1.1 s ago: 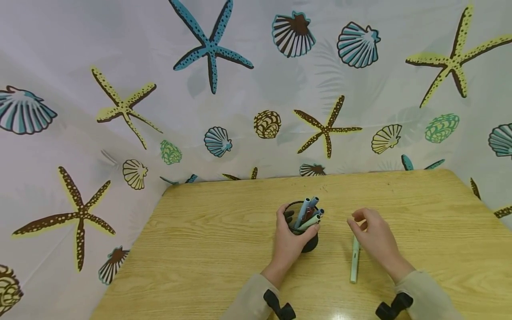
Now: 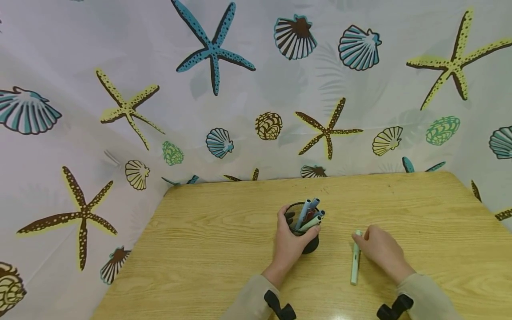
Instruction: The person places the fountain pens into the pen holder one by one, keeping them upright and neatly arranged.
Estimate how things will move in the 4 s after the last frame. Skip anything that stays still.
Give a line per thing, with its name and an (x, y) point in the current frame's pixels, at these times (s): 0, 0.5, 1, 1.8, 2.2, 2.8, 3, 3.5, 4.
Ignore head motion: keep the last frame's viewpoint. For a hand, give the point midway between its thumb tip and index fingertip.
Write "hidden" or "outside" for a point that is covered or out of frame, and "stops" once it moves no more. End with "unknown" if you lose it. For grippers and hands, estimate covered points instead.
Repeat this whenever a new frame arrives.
light green fountain pen: (356, 257) (357, 257) (357, 257) (363, 255) (359, 251) (352, 242) (349, 238) (341, 229) (334, 219)
right hand: (335, 232) (332, 234) (329, 234) (331, 228) (328, 222) (323, 211) (322, 208) (319, 204) (316, 197)

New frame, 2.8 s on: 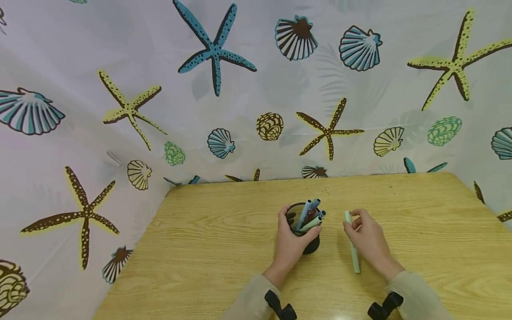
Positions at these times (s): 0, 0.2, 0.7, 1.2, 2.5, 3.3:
light green fountain pen: (353, 243) (350, 239) (342, 230) (335, 219) (310, 215) (300, 228)
right hand: (324, 211) (323, 209) (320, 204) (317, 197) (296, 199) (287, 207)

